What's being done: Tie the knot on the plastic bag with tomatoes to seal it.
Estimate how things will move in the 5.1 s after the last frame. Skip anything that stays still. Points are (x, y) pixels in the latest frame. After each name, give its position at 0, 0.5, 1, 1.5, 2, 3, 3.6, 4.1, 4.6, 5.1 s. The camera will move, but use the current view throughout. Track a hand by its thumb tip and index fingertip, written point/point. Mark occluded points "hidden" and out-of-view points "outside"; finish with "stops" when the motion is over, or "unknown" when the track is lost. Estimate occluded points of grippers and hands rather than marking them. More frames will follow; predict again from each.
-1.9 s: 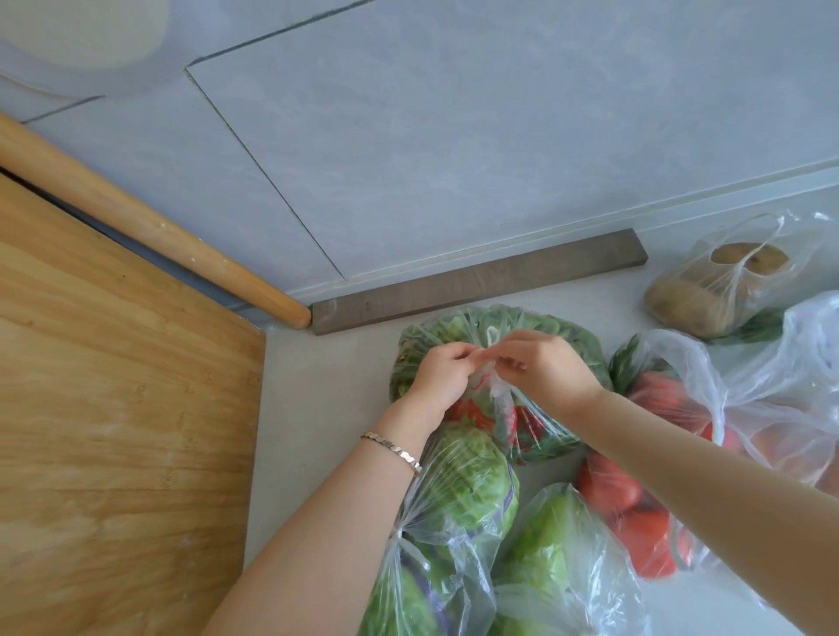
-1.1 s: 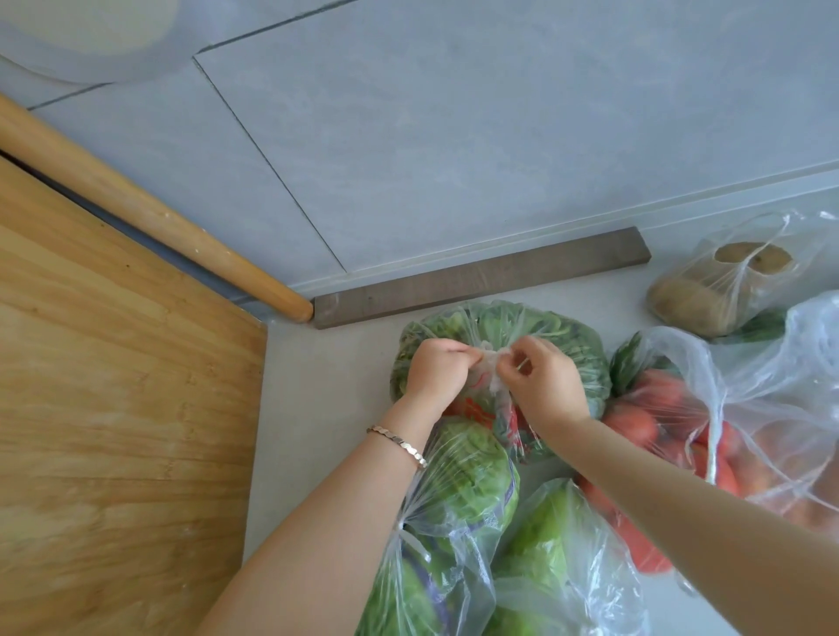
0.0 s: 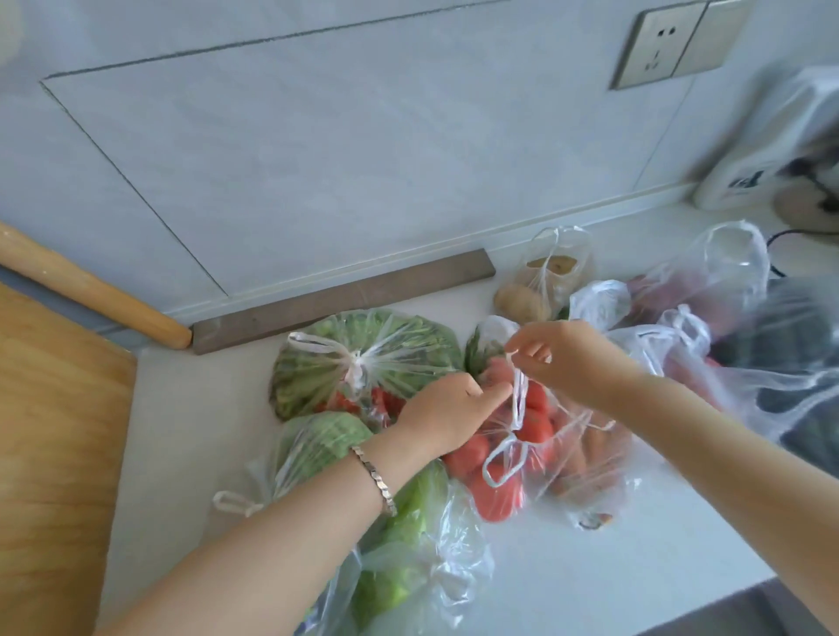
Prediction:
bag of tomatoes: (505, 439) (584, 456) (616, 460) (592, 482) (567, 466) (563, 451) (567, 457) (567, 457) (519, 447) (538, 454)
left hand: (513, 390)/(475, 422) (512, 388)/(523, 412) (431, 396)/(437, 400) (468, 423)/(472, 395) (528, 438)/(508, 423) (542, 449)/(543, 458) (514, 435)/(516, 436) (500, 415)/(500, 425) (412, 436)/(402, 422) (451, 401)/(473, 410)
right hand: (514, 353)/(502, 351) (583, 382)/(583, 399) (576, 405)/(613, 407) (546, 411)/(548, 424) (510, 431)/(505, 437) (515, 420)/(532, 433) (537, 436)/(518, 427) (529, 410)/(544, 450) (572, 451)/(574, 457) (529, 385)/(521, 395)

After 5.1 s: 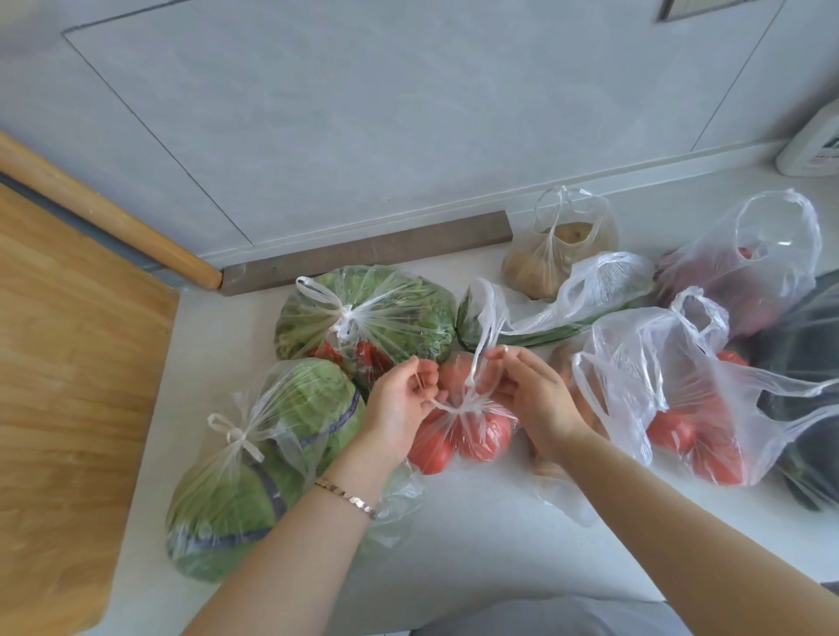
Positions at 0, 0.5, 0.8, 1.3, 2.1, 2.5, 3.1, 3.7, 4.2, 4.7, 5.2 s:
left hand: (418, 361)/(432, 372) (481, 411)/(469, 406) (469, 396)/(462, 412) (428, 371)/(440, 385) (463, 358)/(472, 365) (459, 399)/(463, 390) (456, 404)/(460, 408) (466, 400)/(460, 406) (457, 404)/(456, 405) (454, 400)/(456, 403) (430, 403)/(440, 409)
right hand: (499, 355)/(484, 363) (498, 360)/(487, 366) (482, 389)/(475, 375) (458, 390)/(459, 413) (455, 413)/(464, 428) (461, 392)/(460, 412) (461, 398)/(459, 412) (460, 408)/(459, 402) (463, 404)/(455, 401) (466, 420)/(448, 412) (472, 443)/(473, 438)

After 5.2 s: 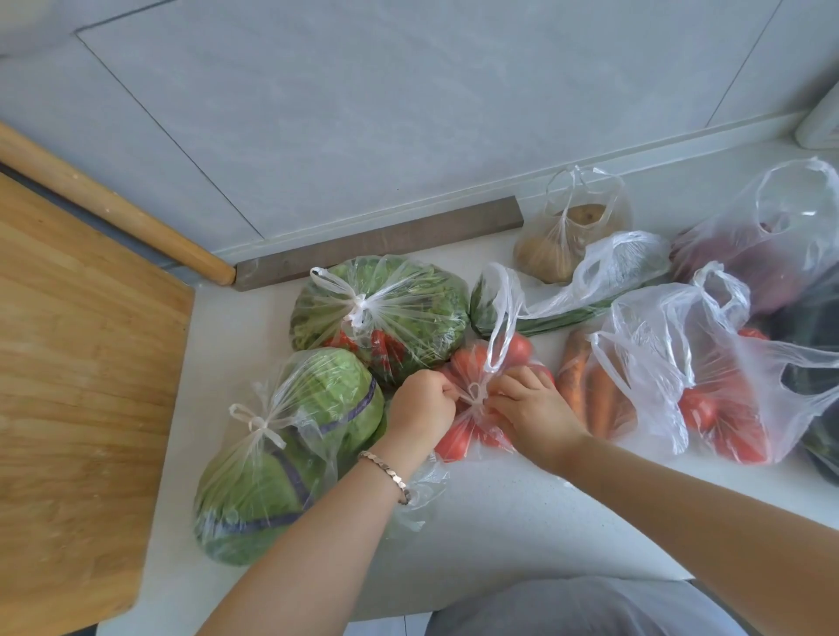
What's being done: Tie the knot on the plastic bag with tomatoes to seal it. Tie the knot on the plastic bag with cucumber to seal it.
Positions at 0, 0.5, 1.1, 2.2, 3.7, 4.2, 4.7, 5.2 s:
bag of tomatoes: (482, 396) (484, 424) stops
bag of cucumbers: (566, 292) (573, 293) (552, 286) (533, 395) (508, 377) (486, 385) (506, 397) (498, 411)
left hand: (447, 389)/(456, 395) (500, 338)/(504, 279) (475, 193)/(507, 235) (541, 321)/(544, 335) (465, 304)/(487, 327) (411, 318)/(438, 323) (509, 322)/(520, 337) (490, 290)/(499, 285)
right hand: (490, 427)/(491, 422) (556, 303)/(542, 297) (626, 162)/(639, 211) (552, 302)/(547, 316) (588, 293)/(576, 325) (618, 313)/(648, 352) (539, 322)/(520, 309) (509, 361)/(515, 384)

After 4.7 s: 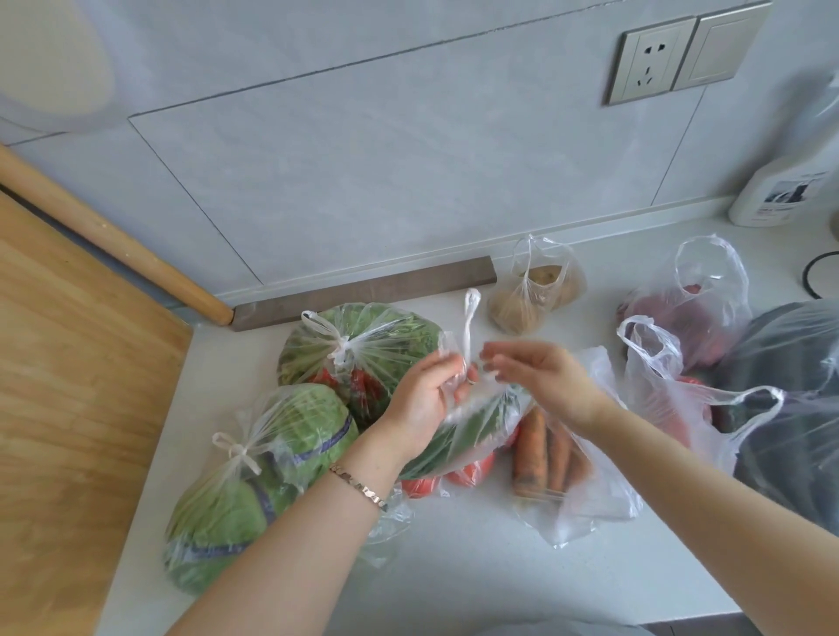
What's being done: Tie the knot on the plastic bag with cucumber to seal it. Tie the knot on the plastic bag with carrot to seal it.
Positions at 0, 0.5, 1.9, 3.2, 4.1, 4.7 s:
bag of cucumbers: (465, 430) (460, 442) (468, 453) (477, 451) (447, 455) (435, 388)
left hand: (464, 359)/(471, 372) (447, 331)/(452, 326) (488, 408)/(478, 425) (474, 408)/(477, 410) (442, 397)/(457, 400) (411, 345)/(402, 360)
right hand: (489, 360)/(474, 348) (467, 395)/(472, 416) (479, 394)/(482, 402) (480, 403)/(479, 403) (481, 417)/(490, 421) (472, 358)/(473, 359)

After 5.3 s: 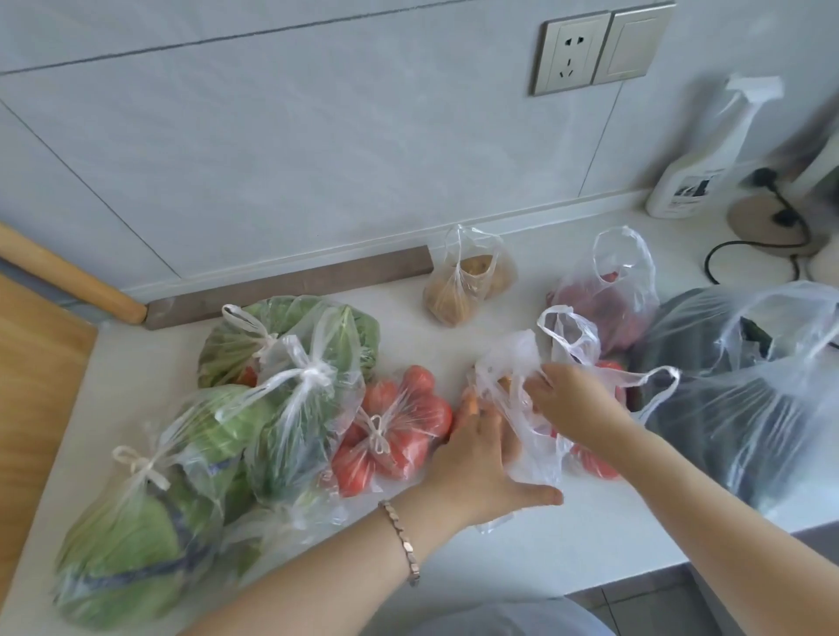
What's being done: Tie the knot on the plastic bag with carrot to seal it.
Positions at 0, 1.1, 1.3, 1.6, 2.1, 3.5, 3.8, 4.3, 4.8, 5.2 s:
bag of carrots: (514, 426) (490, 431) (471, 459) (432, 505) (433, 514) (426, 523) (426, 520) (421, 519) (435, 521) (428, 522)
left hand: (557, 499)/(496, 446) (448, 384)/(470, 415) (413, 408)/(416, 441) (366, 413)/(366, 443) (397, 400)/(421, 413) (429, 422)/(409, 432) (429, 427)/(430, 429) (353, 433)/(348, 463) (407, 536)/(416, 502) (385, 425)/(399, 403)
right hand: (528, 378)/(540, 400) (477, 316)/(474, 300) (498, 428)/(483, 339) (469, 398)/(467, 412) (500, 394)/(515, 395) (439, 450)/(424, 455) (427, 459)/(423, 437) (525, 452)/(529, 480) (457, 560)/(470, 547) (488, 400)/(508, 433)

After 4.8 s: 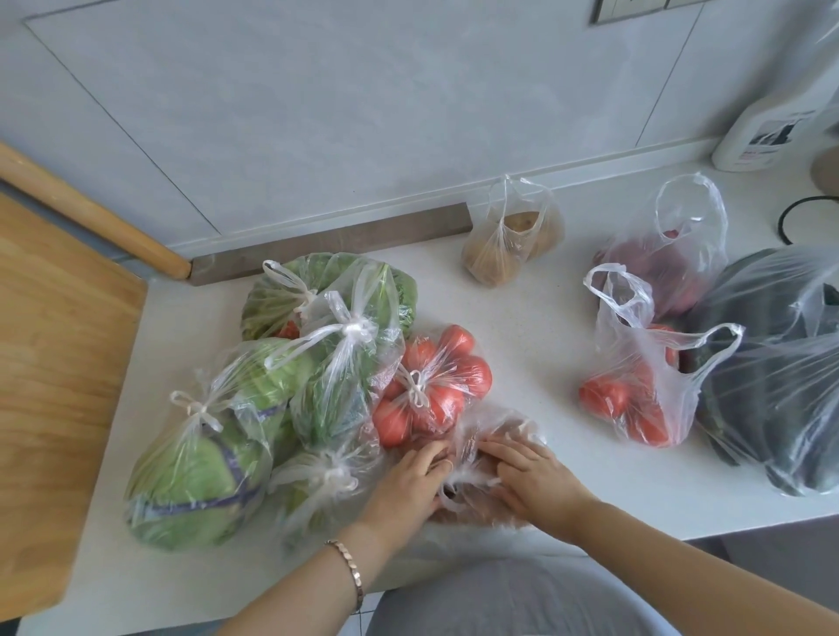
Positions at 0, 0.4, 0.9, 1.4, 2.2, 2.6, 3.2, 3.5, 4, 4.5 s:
left hand: (443, 488)/(452, 457) (427, 379)/(441, 358) (481, 421)/(482, 405) (479, 400)/(481, 415) (489, 395)/(481, 384) (474, 422)/(474, 424) (474, 424)/(472, 444) (473, 427)/(465, 446) (467, 425)/(471, 430) (462, 423)/(459, 445)
right hand: (492, 514)/(506, 502) (533, 359)/(556, 391) (518, 351)/(517, 386) (477, 438)/(469, 456) (470, 413)/(472, 449) (479, 413)/(473, 432) (475, 436)/(464, 426) (480, 442)/(476, 449) (482, 447)/(481, 433) (481, 460)/(484, 458)

